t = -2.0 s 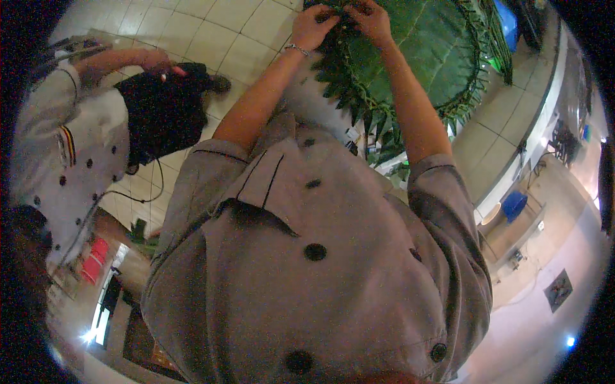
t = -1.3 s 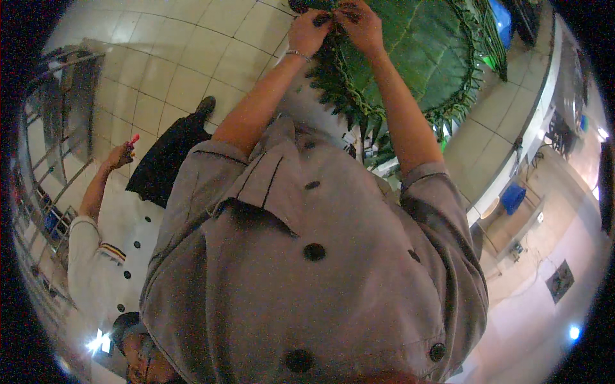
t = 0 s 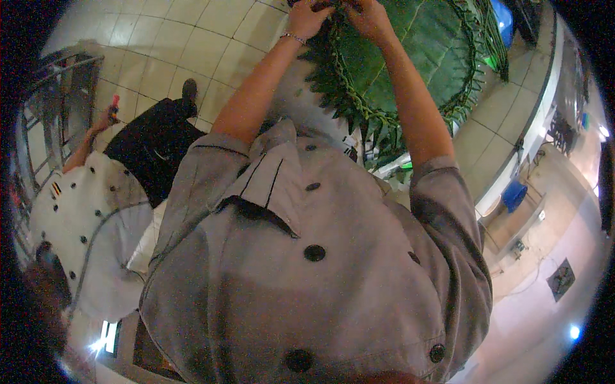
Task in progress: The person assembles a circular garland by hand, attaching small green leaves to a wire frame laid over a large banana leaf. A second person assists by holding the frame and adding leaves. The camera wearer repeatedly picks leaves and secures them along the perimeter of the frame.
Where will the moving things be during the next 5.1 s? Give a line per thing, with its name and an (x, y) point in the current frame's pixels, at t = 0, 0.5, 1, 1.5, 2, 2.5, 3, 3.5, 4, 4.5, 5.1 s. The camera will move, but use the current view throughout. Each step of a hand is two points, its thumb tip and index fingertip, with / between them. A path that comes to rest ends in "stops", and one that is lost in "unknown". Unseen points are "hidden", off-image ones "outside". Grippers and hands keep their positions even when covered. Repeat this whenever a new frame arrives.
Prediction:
left hand: (332, 5)/(326, 3) (330, 6)/(328, 5) (333, 8)/outside (333, 4)/outside outside outside outside outside outside outside outside
right hand: (351, 4)/outside outside outside (353, 1)/outside (357, 12)/(362, 3) (352, 11)/(354, 4) (345, 18)/(349, 11) (341, 15)/(346, 9) (341, 12)/(347, 7) (344, 13)/(349, 6) (351, 12)/(354, 6)

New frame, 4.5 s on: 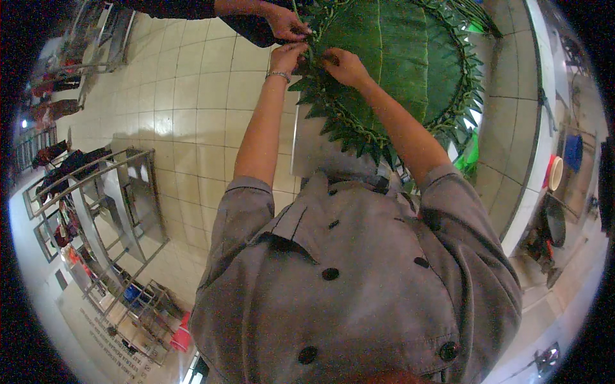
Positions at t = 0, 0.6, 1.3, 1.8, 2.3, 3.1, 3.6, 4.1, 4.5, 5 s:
left hand: (307, 45)/(305, 46) (311, 44)/(309, 48) (303, 58)/(303, 53) (303, 46)/(301, 44) (307, 44)/(309, 43) (248, 72)/(253, 68) (271, 49)/(274, 47) (287, 53)/(289, 54) (294, 59)/(293, 58) (334, 63)/(328, 59)
right hand: (323, 62)/(325, 54) (328, 59)/(329, 51) (331, 59)/(332, 51) (329, 59)/(330, 50) (347, 65)/(350, 54) (486, 195)/(487, 190) (490, 184)/(490, 179) (484, 165)/(483, 161) (490, 155)/(489, 151) (484, 148)/(485, 144)

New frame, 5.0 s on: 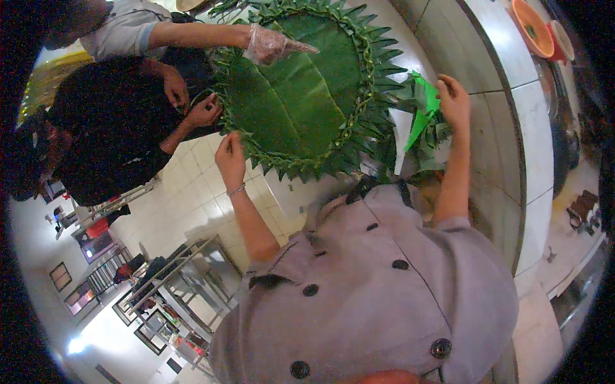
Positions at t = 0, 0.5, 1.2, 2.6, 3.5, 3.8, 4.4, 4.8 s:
left hand: (237, 135)/(238, 132) (346, 85)/(344, 78) (366, 84)/(363, 79) (299, 122)/(299, 118) (313, 194)/(313, 191) (312, 195)/(312, 190) (308, 198)/(309, 192) (312, 200)/(312, 195)
right hand: (439, 83)/(440, 77) (384, 86)/(387, 78) (373, 86)/(377, 83) (440, 117)/(442, 111) (368, 185)/(375, 182) (369, 181)/(375, 177) (367, 174)/(367, 166) (359, 178)/(360, 175)

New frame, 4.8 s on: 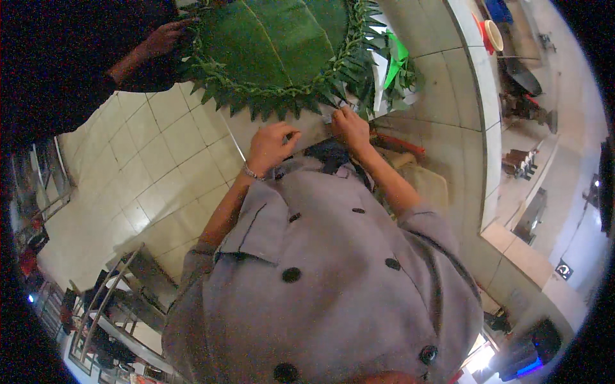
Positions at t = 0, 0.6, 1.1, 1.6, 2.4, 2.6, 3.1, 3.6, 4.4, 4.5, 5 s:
small pin with green bean piece: hidden (316, 110) (307, 104) (309, 97) (316, 84) (316, 82) (319, 78) (319, 104) (344, 102) (341, 103) (324, 98)
left hand: (298, 135)/(295, 131) (310, 113)/(309, 106) (302, 109)/(299, 102) (305, 101)/(301, 94) (310, 88)/(307, 83) (311, 86)/(306, 81) (316, 81)/(310, 77) (314, 99)/(314, 102) (293, 122)/(291, 114) (293, 125)/(291, 118) (320, 94)/(320, 94)
right hand: (336, 120)/(338, 115) (324, 112)/(325, 107) (314, 109)/(315, 104) (315, 102)/(318, 98) (322, 89)/(326, 85) (320, 88)/(325, 85) (324, 82)/(328, 81) (324, 106)/(322, 107) (347, 103)/(347, 102) (345, 103)/(345, 103) (327, 105)/(327, 101)

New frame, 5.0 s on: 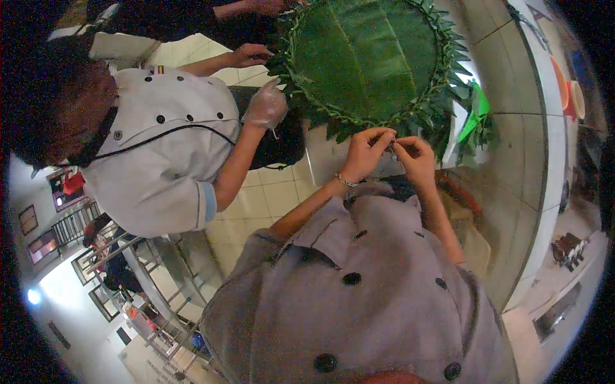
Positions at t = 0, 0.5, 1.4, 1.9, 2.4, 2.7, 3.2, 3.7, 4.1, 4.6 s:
small pin with green bean piece: (394, 140) (435, 115) (452, 80) (448, 44) (440, 70) (442, 75) stops
left hand: (391, 135)/(392, 135) (435, 114)/(432, 113) (450, 77)/(445, 79) (437, 79)/(429, 79) (441, 85)/(432, 83) stops
right hand: (396, 147)/(397, 143) (436, 122)/(434, 118) (455, 85)/(457, 81) (457, 43)/(451, 40) (442, 60)/(437, 62) (442, 62)/(439, 64) stops

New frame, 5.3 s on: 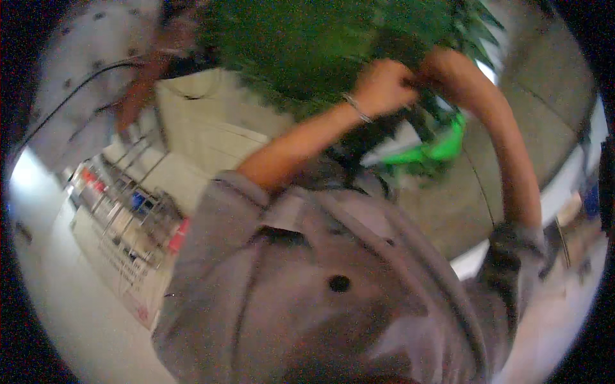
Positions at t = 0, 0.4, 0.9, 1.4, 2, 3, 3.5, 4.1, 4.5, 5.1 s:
left hand: (412, 95)/(410, 83) (410, 94)/(405, 90) (413, 95)/(405, 90) (255, 5)/(243, 3) outside (378, 90)/(369, 82) (385, 101)/(375, 98) (206, 66)/(204, 66) (210, 65)/(212, 68) (213, 73)/(217, 72)
right hand: (429, 79)/(425, 76) (433, 79)/(432, 75) (431, 85)/(428, 83) (431, 83)/(430, 82) (430, 84)/(429, 82) (431, 76)/(432, 75) (437, 79)/(433, 74) (442, 53)/(432, 31) outside outside

